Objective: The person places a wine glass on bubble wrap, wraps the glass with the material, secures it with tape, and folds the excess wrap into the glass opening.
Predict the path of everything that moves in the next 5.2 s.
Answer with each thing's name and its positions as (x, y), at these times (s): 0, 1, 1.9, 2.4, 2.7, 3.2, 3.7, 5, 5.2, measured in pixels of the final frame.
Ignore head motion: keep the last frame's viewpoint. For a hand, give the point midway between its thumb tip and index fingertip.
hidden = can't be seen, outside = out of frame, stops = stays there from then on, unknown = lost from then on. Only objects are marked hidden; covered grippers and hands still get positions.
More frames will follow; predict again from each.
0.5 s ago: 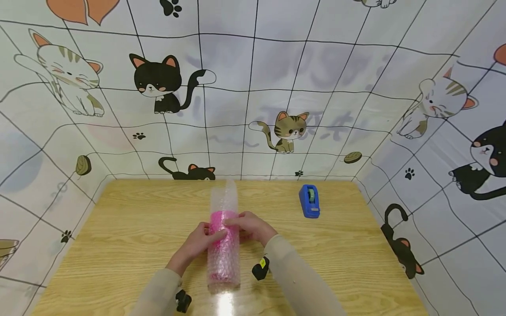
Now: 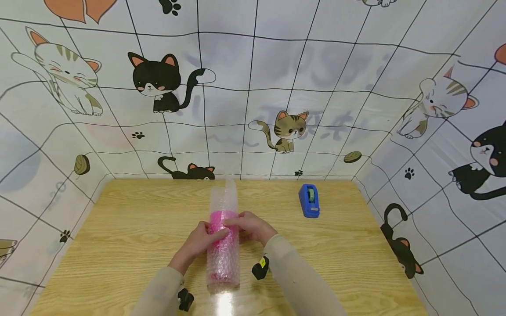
right hand: (232, 221) (233, 221) (242, 221) (281, 215) (307, 207) (320, 203) (319, 207) stops

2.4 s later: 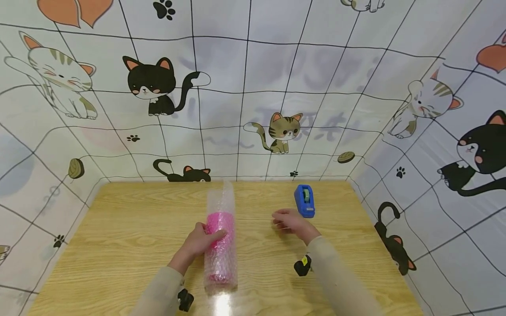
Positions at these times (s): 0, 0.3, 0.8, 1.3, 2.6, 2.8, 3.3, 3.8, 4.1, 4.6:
right hand: (277, 215) (302, 207) (315, 203) (314, 207) stops

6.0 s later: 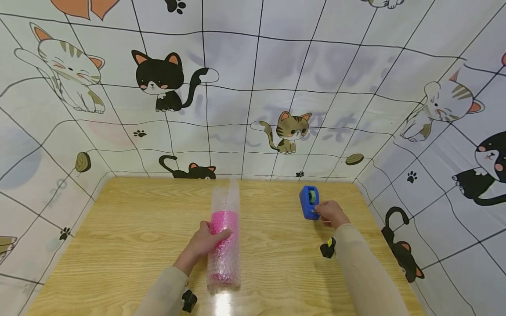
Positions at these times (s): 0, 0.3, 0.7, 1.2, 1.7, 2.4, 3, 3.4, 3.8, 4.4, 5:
right hand: (319, 210) (319, 210) (319, 209) (320, 209) (321, 209) (321, 212) (319, 216) (318, 217) (318, 219) stops

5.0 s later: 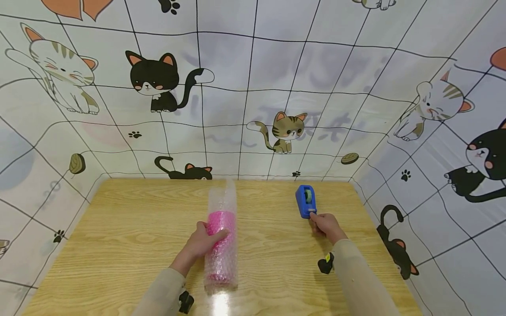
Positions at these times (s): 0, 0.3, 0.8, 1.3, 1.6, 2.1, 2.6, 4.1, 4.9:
strip of clear tape: (311, 214) (311, 214) (311, 214) (312, 214) (312, 214) (311, 214) (309, 219) (277, 224) (250, 225)
right hand: (316, 220) (315, 220) (314, 219) (314, 218) (314, 218) (316, 218) (311, 223) (280, 226) (253, 226)

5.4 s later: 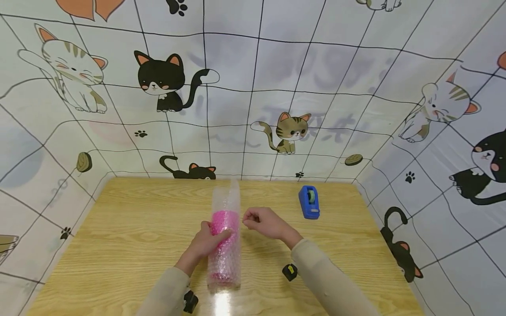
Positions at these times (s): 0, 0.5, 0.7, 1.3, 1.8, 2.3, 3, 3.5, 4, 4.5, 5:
strip of clear tape: (243, 223) (233, 220) (229, 219) (224, 221) (223, 221) (222, 221) hidden hidden hidden hidden hidden
right hand: (247, 223) (238, 222) (234, 221) (228, 223) (230, 222) stops

